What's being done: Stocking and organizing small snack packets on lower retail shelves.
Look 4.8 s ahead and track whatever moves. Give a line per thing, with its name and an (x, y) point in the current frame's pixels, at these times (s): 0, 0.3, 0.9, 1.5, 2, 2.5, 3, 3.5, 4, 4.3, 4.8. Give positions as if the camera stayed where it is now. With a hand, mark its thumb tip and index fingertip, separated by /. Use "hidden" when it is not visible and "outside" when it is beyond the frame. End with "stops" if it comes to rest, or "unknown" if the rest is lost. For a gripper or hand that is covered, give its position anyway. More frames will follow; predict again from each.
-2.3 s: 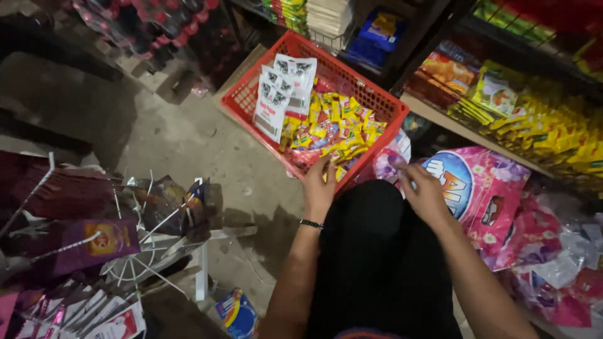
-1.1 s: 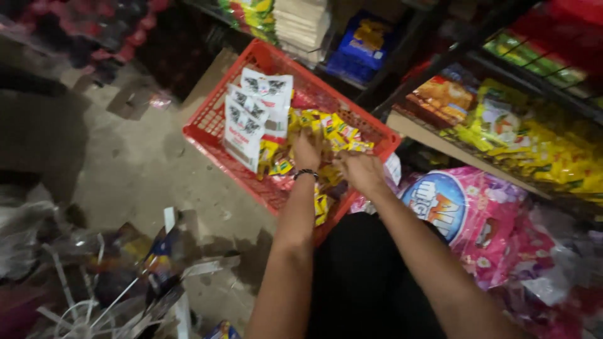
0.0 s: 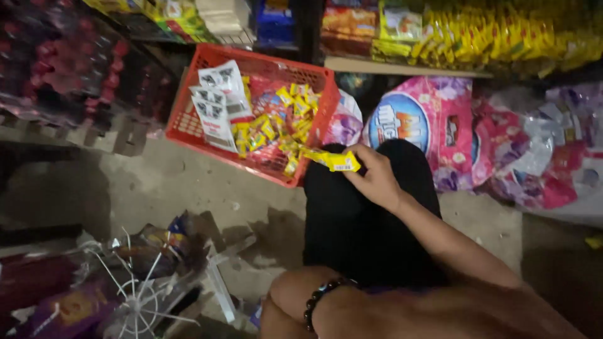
long strip of yellow Knorr sachets: (325, 158) (334, 171) (382, 167) (412, 168) (425, 174) (426, 153) (424, 139) (418, 129) (375, 173) (374, 178) (357, 191)
left hand: (382, 204)/(374, 180) (411, 235)/(407, 200) (348, 175)/(341, 152) (392, 173)/(382, 182) (411, 201)/(402, 166) (369, 160)/(365, 148) (380, 156)/(382, 138) (346, 148)/(373, 143) (317, 140)/(357, 123) (320, 144)/(350, 129) (287, 155)/(322, 134)
right hand: (347, 170)/(348, 153) (357, 184)/(355, 164) (443, 177)/(436, 160) (465, 186)/(468, 158) (446, 180)/(448, 158) (468, 178)/(466, 127) (475, 143)/(470, 128) (474, 139)/(474, 119) (410, 201)/(402, 179) (404, 206)/(397, 186) (386, 229)/(391, 206)

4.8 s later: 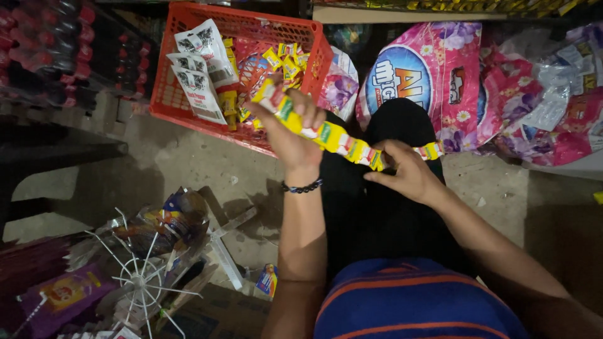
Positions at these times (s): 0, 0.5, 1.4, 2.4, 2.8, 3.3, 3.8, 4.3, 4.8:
long strip of yellow Knorr sachets: (330, 137) (343, 150) (380, 142) (378, 146) (366, 145) (364, 148) (361, 150) (328, 147) (340, 155)
left hand: (245, 103)/(279, 76) (253, 114)/(281, 83) (360, 132)/(370, 118) (395, 158)/(374, 125) (370, 139)/(364, 127) (378, 146)/(373, 127) (378, 142)/(367, 120) (278, 125)/(295, 116) (265, 130)/(283, 114)
right hand: (369, 177)/(373, 153) (411, 180)/(397, 158) (392, 154)/(389, 139) (394, 139)/(398, 128) (385, 141)/(384, 125) (384, 142)/(393, 125) (375, 142)/(361, 129) (384, 188)/(378, 186) (438, 200)/(421, 176)

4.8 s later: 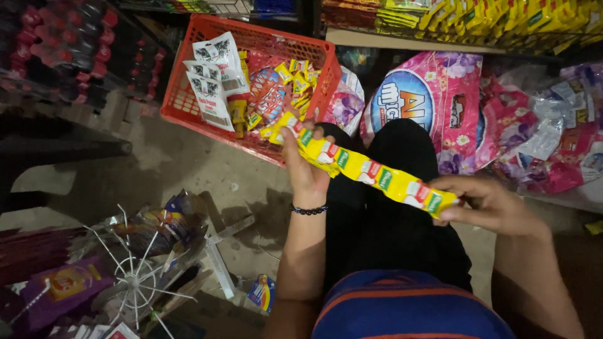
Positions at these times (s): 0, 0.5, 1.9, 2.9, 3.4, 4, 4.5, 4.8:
long strip of yellow Knorr sachets: (351, 164) (378, 174) (398, 169) (381, 169) (378, 168) (379, 167) (385, 168) (384, 168)
left hand: (279, 134)/(298, 120) (350, 156)/(355, 131) (401, 171)/(397, 146) (386, 151)/(383, 142) (373, 144)/(373, 139) (379, 148)/(376, 137) (380, 149)/(377, 134) (376, 149)/(373, 137)
right hand: (444, 215)/(428, 190) (453, 199)/(437, 175) (434, 147)/(428, 132) (397, 148)/(379, 142) (401, 160)/(382, 163) (400, 165)/(381, 167) (410, 162)/(382, 169) (405, 164)/(382, 168)

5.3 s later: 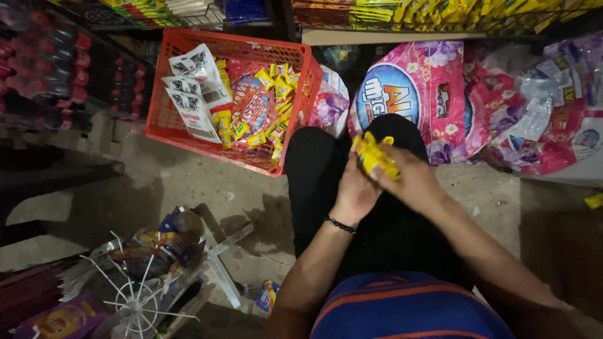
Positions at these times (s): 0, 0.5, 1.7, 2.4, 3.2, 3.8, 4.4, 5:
long strip of yellow Knorr sachets: (375, 157) (375, 164) (433, 54) outside outside stops
left hand: (354, 154)/(380, 152) (357, 155)/(380, 151) (427, 82)/(409, 57) outside outside (291, 101)/(295, 93) (212, 175)/(214, 166) (223, 181)/(225, 174)
right hand: (377, 172)/(385, 145) (381, 184)/(387, 153) (424, 87)/(460, 41) outside (471, 12)/(483, 1) (369, 135)/(376, 110) (370, 139)/(376, 114) (375, 137)/(381, 114)

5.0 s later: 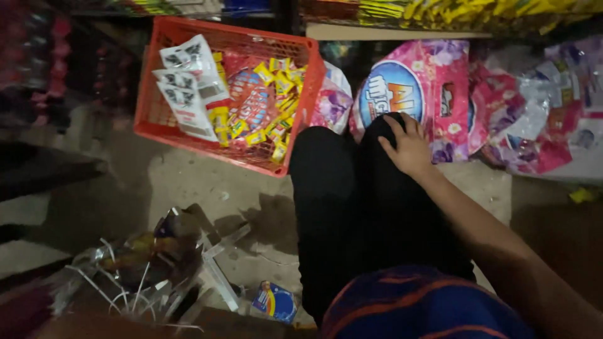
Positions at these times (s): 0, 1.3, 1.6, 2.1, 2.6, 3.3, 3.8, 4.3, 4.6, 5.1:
long strip of yellow Knorr sachets: (220, 121) (220, 121) (220, 121) (221, 131) (230, 131) (262, 145) (371, 143) (373, 163) (377, 175) (383, 166)
left hand: (224, 180)/(225, 172) (211, 209)/(201, 199) (228, 191)/(226, 185) (229, 128)/(215, 123) (234, 131)/(213, 123) (291, 156)/(264, 140) (298, 174)/(293, 158) (370, 166)/(364, 161) (405, 193)/(398, 179) (351, 199)/(341, 185)
right hand: (381, 140)/(388, 117) (370, 146)/(377, 120) (302, 132)/(294, 123) (270, 132)/(270, 127) (269, 130)/(268, 126) (284, 146)/(274, 132) (435, 125)/(439, 109) (416, 188)/(419, 144) (407, 192)/(403, 175) (462, 154)/(454, 157)

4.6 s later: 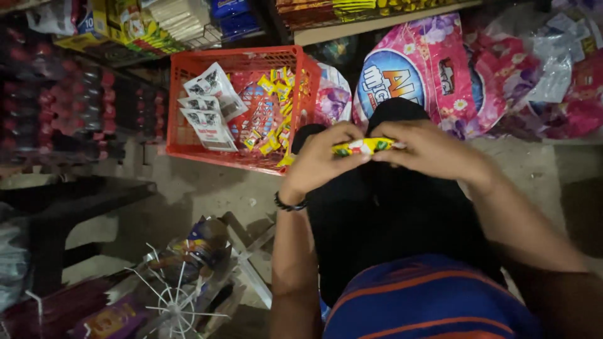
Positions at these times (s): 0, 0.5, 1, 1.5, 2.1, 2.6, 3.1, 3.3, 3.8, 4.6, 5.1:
long strip of yellow Knorr sachets: (363, 147) (365, 138) (350, 160) (351, 156) (333, 177) (312, 186) (339, 189) (348, 186) (350, 175) (351, 178) (329, 173)
left hand: (367, 157)/(362, 145) (333, 172)/(323, 161) (362, 171)/(354, 160) (328, 155)/(345, 145) (294, 179)/(310, 162) (222, 190)/(243, 163) (277, 171)/(304, 156) (310, 170)/(334, 154) (333, 170)/(349, 151) (368, 183)/(361, 155) (335, 171)/(332, 153)
right hand: (374, 156)/(373, 141) (417, 110)/(413, 114) (366, 155)/(359, 152) (374, 152)/(364, 152) (359, 173)/(360, 158) (404, 204)/(392, 195) (423, 205)/(402, 193) (406, 201)/(384, 186) (384, 179)/(366, 156) (374, 175)/(376, 149) (369, 179)/(359, 167)

